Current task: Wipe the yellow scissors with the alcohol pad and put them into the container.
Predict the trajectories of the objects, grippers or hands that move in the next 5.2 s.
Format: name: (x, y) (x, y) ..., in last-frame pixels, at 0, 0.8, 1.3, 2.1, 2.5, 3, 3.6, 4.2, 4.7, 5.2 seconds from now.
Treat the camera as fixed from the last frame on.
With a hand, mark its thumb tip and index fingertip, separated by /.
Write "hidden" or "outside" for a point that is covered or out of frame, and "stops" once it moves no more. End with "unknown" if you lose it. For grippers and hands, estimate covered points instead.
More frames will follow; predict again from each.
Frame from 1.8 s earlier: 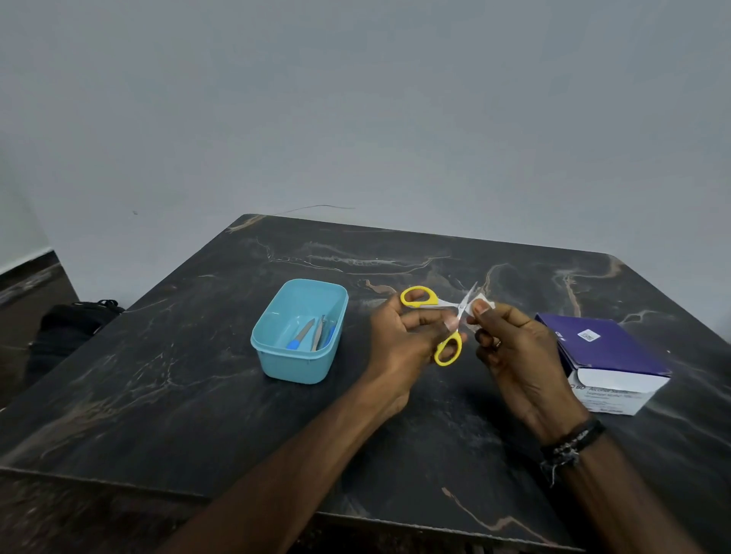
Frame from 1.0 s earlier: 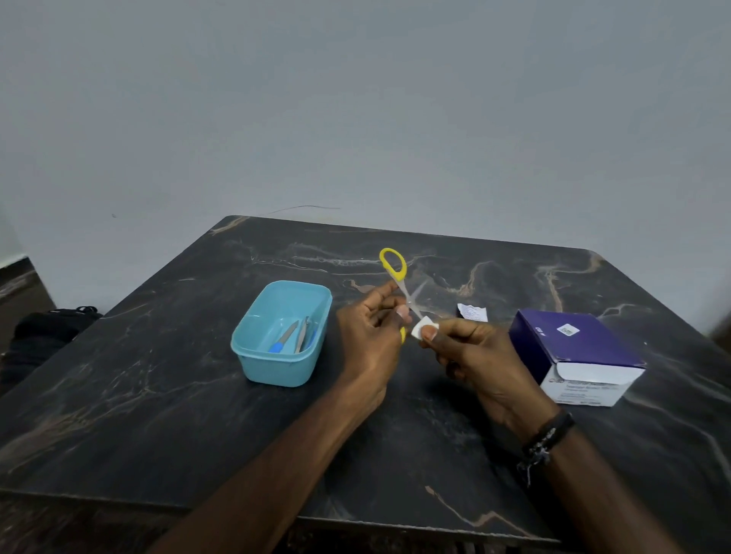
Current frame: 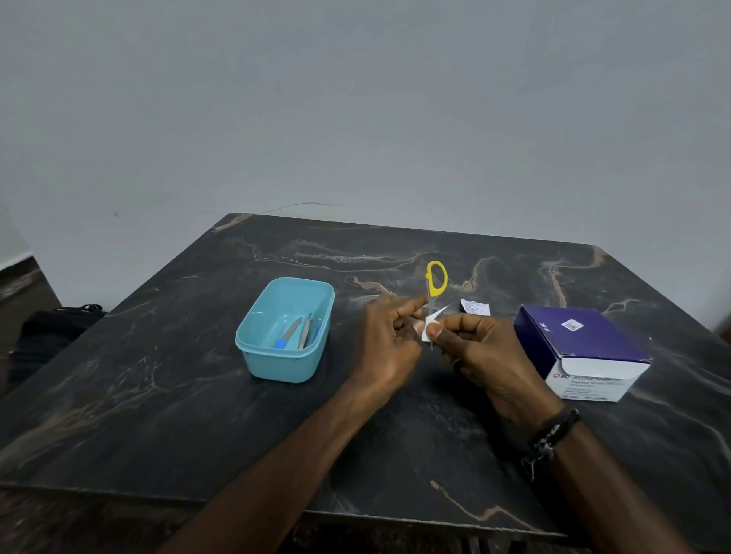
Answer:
yellow-handled scissors: (431, 312) (430, 317) (427, 318) (433, 328) (434, 329) (432, 325) (435, 321) (442, 332) (443, 340) (438, 332)
white alcohol pad: (429, 329) (423, 335) (456, 309) (449, 315) (449, 316) (447, 313) (440, 320) (452, 308) (460, 306) (472, 296)
left hand: (423, 322)/(429, 291) (422, 325)/(433, 288) (416, 325)/(437, 315) (428, 335)/(432, 315) (430, 338)/(434, 322) (429, 334)/(430, 316) (437, 331)/(437, 309) (438, 338)/(442, 310) (440, 347)/(438, 324) (434, 330)/(432, 310)
right hand: (429, 327)/(425, 334) (423, 335)/(421, 340) (454, 310)/(451, 315) (451, 312)/(450, 315) (448, 314)/(448, 317) (448, 311)/(447, 311) (440, 324)/(433, 329) (449, 308)/(441, 320) (456, 308)/(451, 317) (467, 296)/(458, 304)

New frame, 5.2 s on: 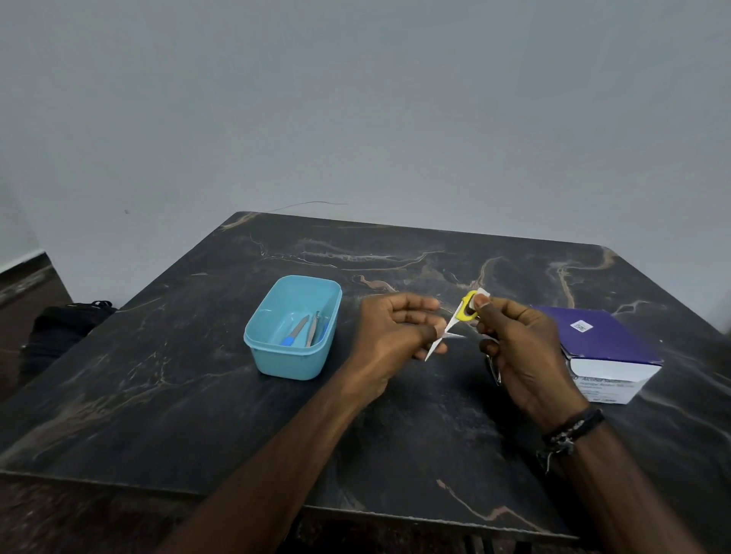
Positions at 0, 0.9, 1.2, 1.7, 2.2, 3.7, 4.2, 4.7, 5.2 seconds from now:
yellow-handled scissors: (445, 331) (409, 278) (399, 279) (408, 280) (417, 293) (417, 297) (419, 310) (444, 299) (452, 302)
white alcohol pad: (480, 296) (453, 308) (443, 317) (438, 327) (433, 331) (458, 302) (425, 332) (449, 314) (473, 297)
left hand: (441, 329)/(439, 310) (410, 283)/(409, 278) (409, 286)/(415, 285) (411, 291)/(419, 287) (420, 300)/(421, 298) (406, 292)/(400, 270) (414, 299)/(410, 278) (435, 318)/(426, 297) (447, 322)/(431, 299)
right hand: (475, 295)/(466, 303) (451, 309)/(442, 320) (444, 318)/(438, 325) (435, 326)/(431, 329) (434, 331)/(428, 330) (456, 302)/(457, 301) (423, 335)/(417, 335) (448, 314)/(441, 318) (478, 297)/(468, 295)

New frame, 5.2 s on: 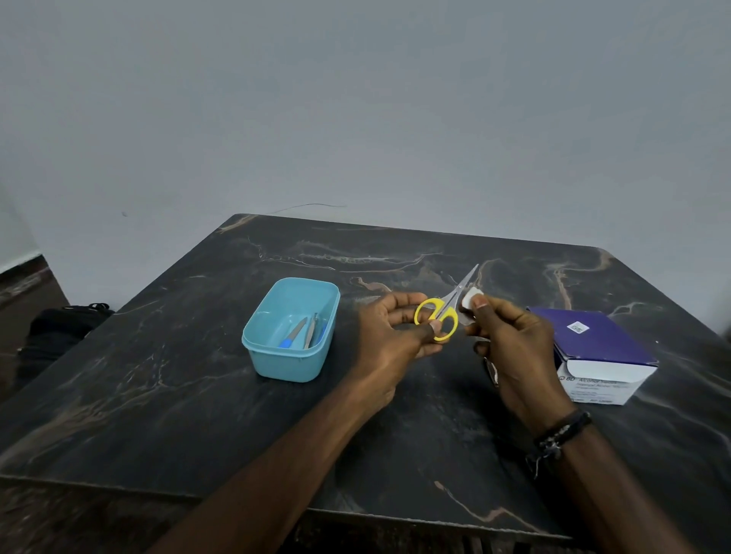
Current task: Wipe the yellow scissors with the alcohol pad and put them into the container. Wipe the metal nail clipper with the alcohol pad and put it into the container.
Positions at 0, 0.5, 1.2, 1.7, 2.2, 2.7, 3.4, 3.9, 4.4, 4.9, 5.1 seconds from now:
yellow-handled scissors: (449, 304) (455, 330) (422, 307) (300, 315) (295, 326) (291, 336) stops
white alcohol pad: (471, 298) (480, 299) (502, 283) (476, 291) (496, 283) (494, 283) (464, 316) hidden hidden hidden hidden
metal nail clipper: (491, 372) (491, 372) (491, 372) (491, 372) (491, 372) (494, 356) (425, 307) (431, 310) (428, 327) (428, 339) (435, 353)
left hand: (444, 324)/(428, 301) (454, 343)/(437, 319) (429, 324)/(417, 292) (304, 303)/(299, 296) (342, 279)/(334, 276) (490, 346)/(480, 344) (428, 303)/(427, 291) (436, 312)/(430, 300) (434, 311)/(430, 308) (437, 323)/(435, 325) (443, 345)/(441, 347)
right hand: (475, 299)/(466, 296) (480, 296)/(470, 300) (508, 281)/(495, 281) (480, 291)/(482, 284) (502, 283)/(506, 271) (503, 283)/(507, 273) (471, 310)/(463, 305) (431, 323)/(427, 335) (433, 327)/(430, 335) (451, 316)/(447, 333) (451, 316)/(444, 329)

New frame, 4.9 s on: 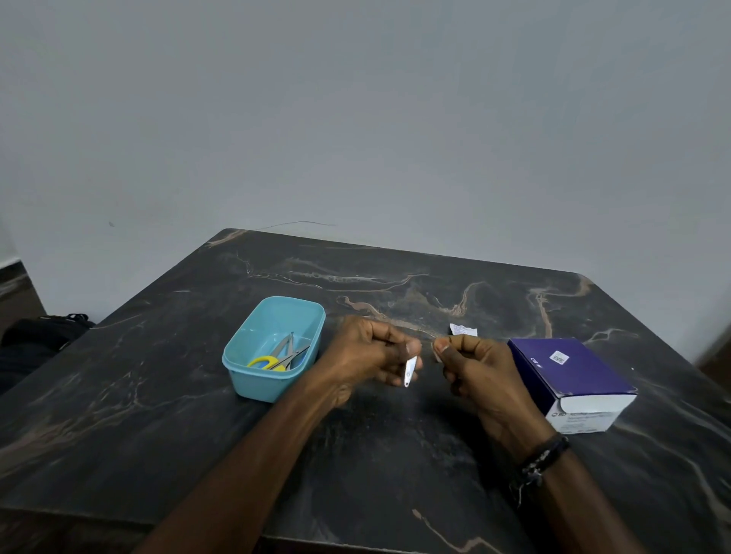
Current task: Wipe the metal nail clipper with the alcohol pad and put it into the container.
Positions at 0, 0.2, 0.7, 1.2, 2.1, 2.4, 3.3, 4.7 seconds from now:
metal nail clipper: (411, 363) (418, 377) (419, 349) (424, 358) (420, 369) (421, 369) (423, 358) (431, 348)
left hand: (420, 347)/(419, 349) (425, 369)/(424, 371) (421, 348)/(421, 337) (427, 358)/(426, 349) (427, 363)/(421, 361) (426, 363)/(425, 362) (427, 359)/(424, 355) (429, 357)/(423, 348)
right hand: (434, 340)/(430, 356) (434, 340)/(427, 353) (442, 333)/(443, 321) (439, 337)/(438, 327) (429, 342)/(430, 334) (433, 341)/(431, 339) (436, 338)/(431, 342) (444, 335)/(439, 344)

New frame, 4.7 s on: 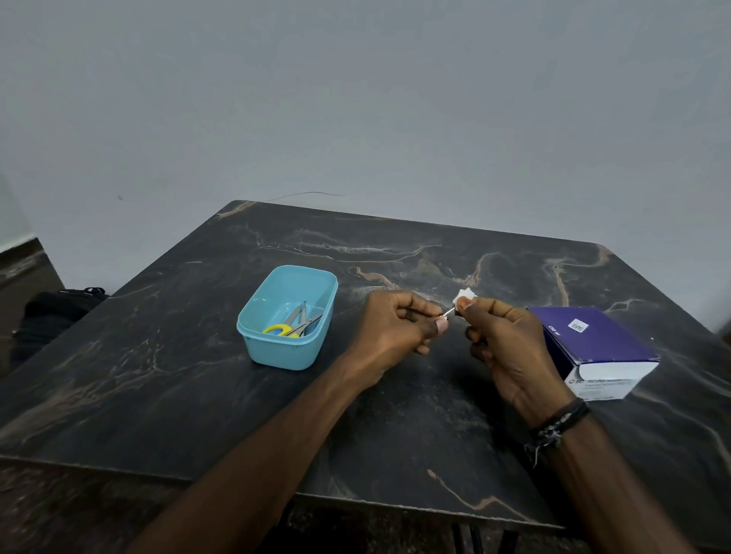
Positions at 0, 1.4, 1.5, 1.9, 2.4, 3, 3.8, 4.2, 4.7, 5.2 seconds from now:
white alcohol pad: (464, 297) (448, 301) (447, 305) (449, 304) (445, 305) (450, 303) (460, 298) (462, 299) (441, 310) (425, 323)
metal nail clipper: (447, 314) (442, 307) (444, 307) (443, 313) (441, 314) (443, 315) (449, 319) (450, 320) (425, 299) (422, 300)
left hand: (444, 324)/(438, 316) (438, 315)/(438, 301) (439, 317)/(440, 302) (444, 330)/(438, 304) (441, 327)/(434, 304) (444, 328)/(435, 299) (448, 333)/(442, 305) (446, 333)/(442, 316) (422, 299)/(412, 279) (435, 304)/(426, 291)
right hand: (459, 303)/(454, 311) (452, 304)/(443, 304) (451, 305)/(441, 307) (447, 307)/(441, 320) (443, 310)/(440, 323) (444, 309)/(442, 321) (456, 301)/(449, 309) (458, 303)/(452, 311) (436, 314)/(437, 327) (420, 326)/(418, 335)

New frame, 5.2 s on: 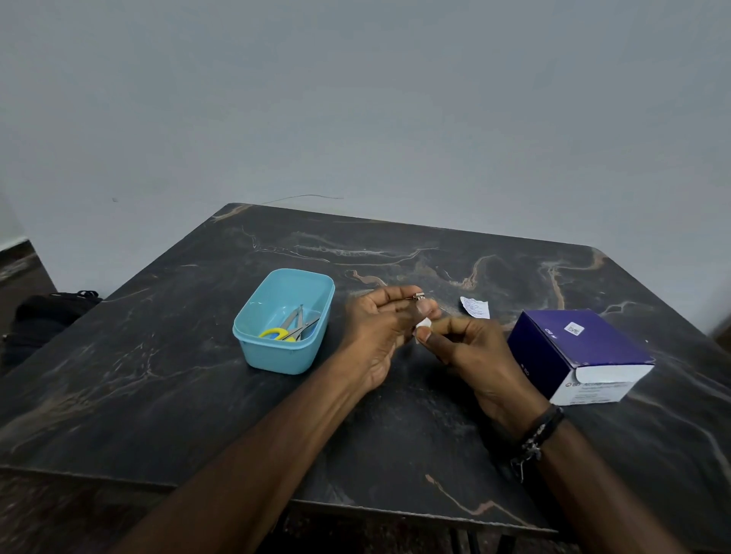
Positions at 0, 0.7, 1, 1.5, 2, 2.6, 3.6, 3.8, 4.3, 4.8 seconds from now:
white alcohol pad: (423, 327) (422, 330) (411, 335) (426, 317) (431, 319) (450, 298) (445, 305) (439, 310) (443, 310) (446, 311)
metal nail clipper: (419, 304) (426, 311) (416, 314) (419, 319) (428, 314) (412, 300) (436, 314) (436, 323) stops
left hand: (433, 308)/(423, 294) (436, 311)/(434, 295) (427, 301)/(424, 289) (425, 299)/(432, 291) (437, 305)/(443, 290) (430, 301)/(411, 285) (449, 330)/(436, 299) (443, 321)/(436, 301) (436, 321)/(441, 303) (434, 322)/(444, 311)
right hand: (418, 330)/(416, 339) (428, 317)/(419, 329) (409, 331)/(406, 342) (428, 315)/(420, 324) (431, 316)/(421, 326) (456, 300)/(446, 298) (447, 308)/(438, 310) stops

